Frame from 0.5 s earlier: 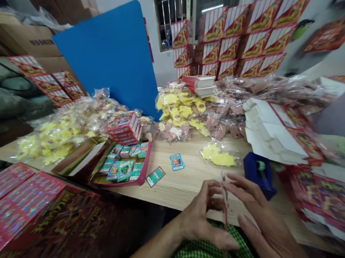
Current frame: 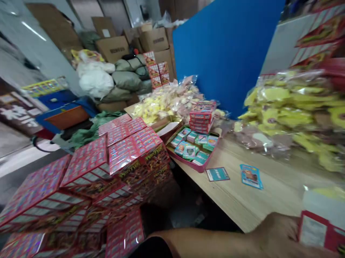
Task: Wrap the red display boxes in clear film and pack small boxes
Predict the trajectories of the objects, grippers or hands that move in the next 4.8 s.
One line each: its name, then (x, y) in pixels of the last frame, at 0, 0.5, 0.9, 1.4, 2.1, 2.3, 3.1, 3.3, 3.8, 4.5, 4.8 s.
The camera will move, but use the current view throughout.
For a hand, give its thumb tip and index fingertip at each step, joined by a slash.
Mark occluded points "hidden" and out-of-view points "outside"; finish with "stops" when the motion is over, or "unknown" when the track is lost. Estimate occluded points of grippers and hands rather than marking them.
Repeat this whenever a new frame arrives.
small red printed toy box: (323, 231) outside outside outside outside outside outside outside outside (343, 239) (271, 223)
left hand: outside (287, 231)/(262, 195) (290, 239)/(283, 222) (285, 250)/(277, 237) outside (289, 232)/(310, 233) (326, 237)/outside (336, 247)/outside (336, 244)/outside (343, 225)/(334, 219) (253, 199)/(241, 191)
right hand: (263, 230)/outside outside outside outside outside outside outside outside outside outside outside

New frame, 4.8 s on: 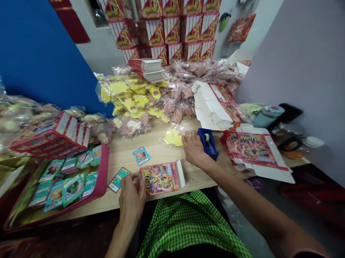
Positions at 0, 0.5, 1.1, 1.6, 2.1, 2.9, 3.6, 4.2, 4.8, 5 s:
small red printed toy box: (161, 178) (166, 175) (166, 180) (162, 172) (173, 180) (173, 180) (175, 161) (160, 161) (159, 166) (160, 167)
yellow toy in clear bag: (178, 139) (183, 165) (195, 168) hidden hidden hidden hidden hidden hidden hidden
green card with dark border: (118, 179) (118, 179) (118, 179) (118, 179) (123, 173) (114, 168) hidden hidden hidden hidden
blue picture card: (141, 156) (141, 156) (141, 156) (141, 156) (138, 156) (140, 151) (182, 138) hidden hidden hidden
left hand: (144, 175)/(138, 176) (168, 188)/(165, 160) (169, 196)/(166, 164) (172, 188)/(150, 157) (126, 173)/(122, 170) (112, 171)/(117, 168) (183, 171)/(164, 144) (172, 163)/(141, 151) (147, 174)/(151, 168) (151, 170)/(146, 162)
right hand: (188, 151)/(182, 137) (185, 155)/(180, 158) (195, 160)/(194, 161) (186, 136)/(189, 144) (148, 163)/(138, 156) (145, 152)/(142, 152) (189, 133)/(180, 126) (179, 159)/(170, 153) (174, 165)/(168, 164) (173, 165)/(167, 163)

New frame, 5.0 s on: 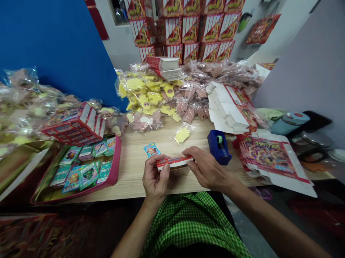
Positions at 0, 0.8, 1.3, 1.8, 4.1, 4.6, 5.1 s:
small red printed toy box: (175, 163) (182, 161) (195, 158) (197, 156) (61, 115) stops
small red printed toy box: (271, 156) (271, 156) (271, 156) (271, 156) (191, 197) (185, 172) (191, 194)
left hand: (167, 165)/(163, 156) (176, 166)/(182, 161) (191, 165)/(197, 161) (193, 165)/(200, 162) (194, 179)/(195, 181) (186, 166)/(180, 160) (177, 176)/(171, 166)
right hand: (189, 162)/(183, 159) (222, 147)/(217, 145) (224, 155)/(228, 161) (217, 170)/(207, 164) (202, 179)/(190, 165) (192, 162)/(187, 161) (195, 168)/(190, 168)

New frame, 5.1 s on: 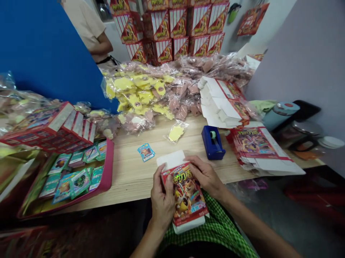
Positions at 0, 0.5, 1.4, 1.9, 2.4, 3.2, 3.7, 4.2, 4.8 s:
small red printed toy box: (185, 193) (183, 210) (179, 218) (166, 162) (171, 159) (167, 158) (168, 155) (148, 174) (158, 170)
left hand: (170, 176)/(164, 167) (165, 187)/(164, 186) (167, 202)/(170, 192) (159, 171)/(159, 163) (165, 165)/(171, 162) (164, 164)/(164, 159) (168, 157)/(166, 157) (127, 171)/(122, 174) (160, 184)/(156, 159)
right hand: (188, 166)/(183, 167) (188, 179)/(188, 182) (187, 195)/(185, 198) (220, 150)/(219, 149) (217, 156)/(220, 162) (171, 163)/(170, 139) (169, 161)/(176, 137) (179, 150)/(176, 140) (171, 141)/(168, 131)

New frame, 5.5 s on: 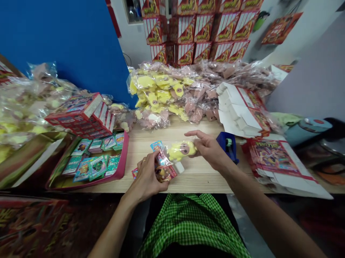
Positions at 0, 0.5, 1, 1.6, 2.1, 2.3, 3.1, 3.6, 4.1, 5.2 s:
small red printed toy box: (163, 168) (167, 168) (200, 157) (191, 174) (191, 174) (191, 174) (195, 158) (180, 158) (183, 158) (185, 160)
yellow toy in clear bag: (182, 149) (181, 157) hidden hidden hidden hidden hidden hidden hidden hidden
blue picture card: (157, 146) (157, 146) (157, 146) (157, 148) (159, 138) (160, 131) (174, 136) (188, 142) hidden hidden
green picture card: hidden hidden (98, 145) (100, 144) (93, 149) (108, 142) (212, 136) (186, 142) hidden hidden
left hand: (164, 179)/(160, 152) (170, 181)/(162, 151) (208, 181)/(183, 142) (105, 140)/(97, 141) (92, 150)/(90, 150) (105, 148)/(107, 147) (199, 170)/(186, 139) (191, 164)/(164, 145) (189, 165)/(168, 149) (181, 167)/(177, 161)
right hand: (193, 142)/(186, 136) (194, 152)/(188, 138) unknown

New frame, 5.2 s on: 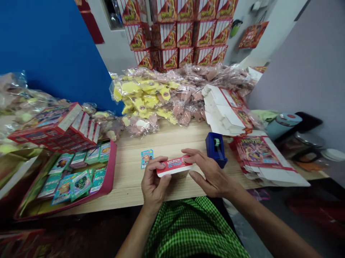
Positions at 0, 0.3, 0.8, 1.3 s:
small red printed toy box: (175, 166) (174, 167) (178, 166) (192, 161)
left hand: (168, 175)/(164, 169) (167, 170)/(167, 162) (169, 170)/(174, 166) (190, 167)/(195, 164)
right hand: (191, 171)/(184, 166) (190, 166)/(186, 167) (202, 162)/(194, 161) (222, 153)/(221, 156)

